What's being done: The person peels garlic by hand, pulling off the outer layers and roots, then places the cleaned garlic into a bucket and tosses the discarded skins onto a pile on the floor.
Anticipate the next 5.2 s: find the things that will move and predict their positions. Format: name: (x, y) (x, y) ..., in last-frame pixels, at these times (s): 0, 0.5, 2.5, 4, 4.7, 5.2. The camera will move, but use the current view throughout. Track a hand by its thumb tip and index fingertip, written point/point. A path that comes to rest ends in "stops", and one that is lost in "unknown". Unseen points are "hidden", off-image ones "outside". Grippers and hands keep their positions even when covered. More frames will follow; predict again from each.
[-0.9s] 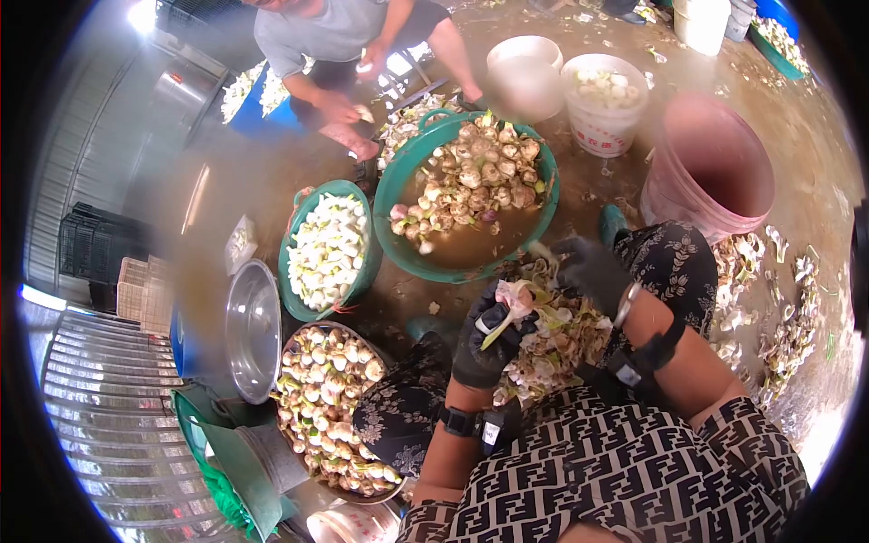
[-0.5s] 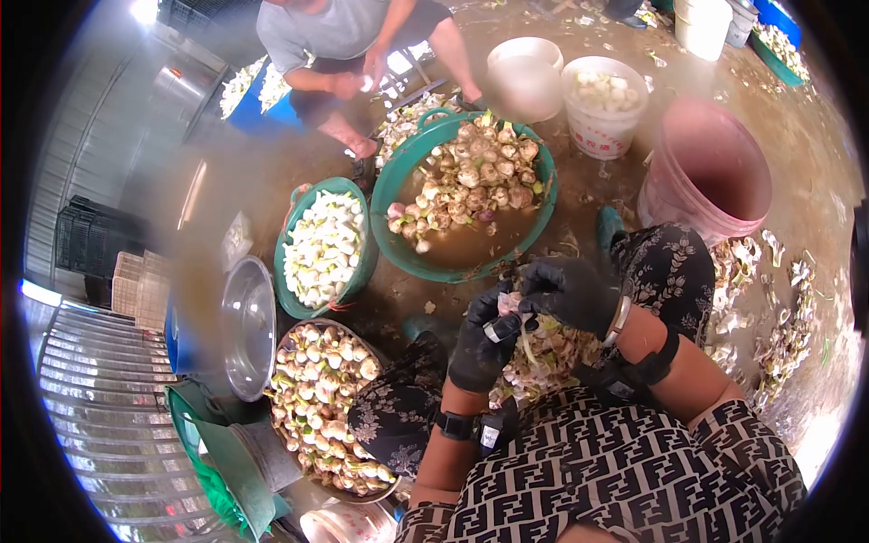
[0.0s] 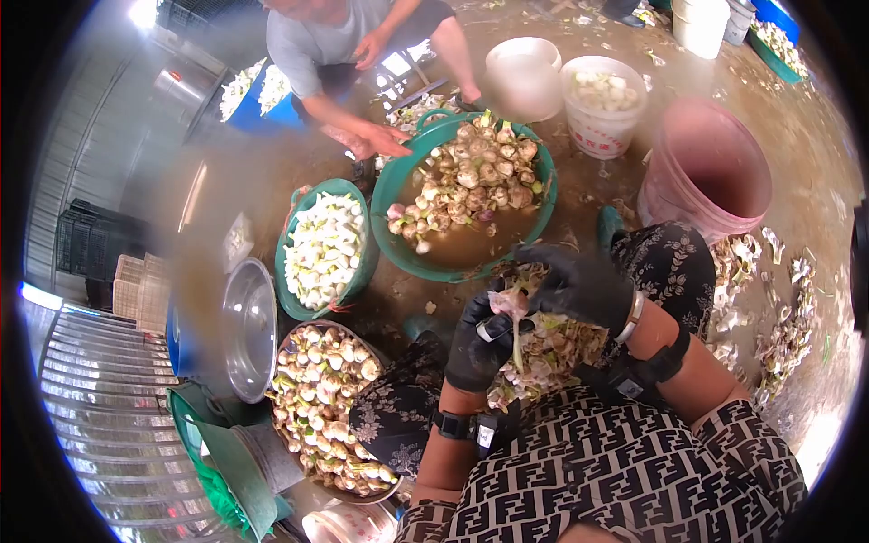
large garlic bulb with green stem: hidden hidden hidden (516, 269) (528, 333) (533, 314)
left hand: (507, 318)/(504, 288) (515, 318)/(511, 295) (528, 291)/(516, 262) (494, 282)/(496, 270) (505, 320)/(502, 302) (510, 314)/(504, 290)
right hand: (537, 288)/(532, 264) (535, 292)/(539, 285) (616, 129)/(602, 140) (519, 293)/(514, 245) (530, 304)/(513, 331) (533, 283)/(512, 282)

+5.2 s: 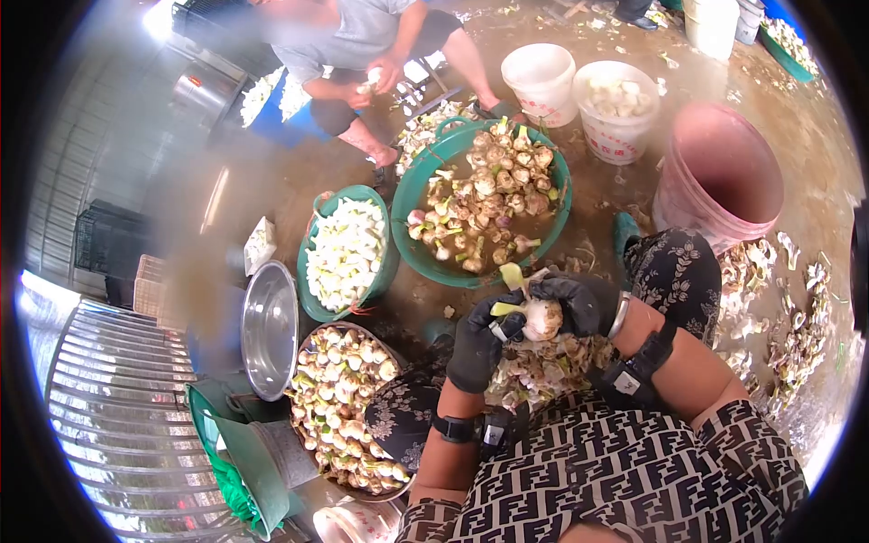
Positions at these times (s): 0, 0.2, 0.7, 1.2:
large garlic bulb with green stem: (540, 319) (479, 292) (516, 297) (511, 289)
left hand: (518, 318)/(513, 296) (461, 296)/(474, 285) (492, 314)/(490, 296) (501, 302)/(498, 285)
right hand: (541, 290)/(521, 288) (542, 339)/(541, 331) (532, 302)/(517, 278) (535, 304)/(537, 278)

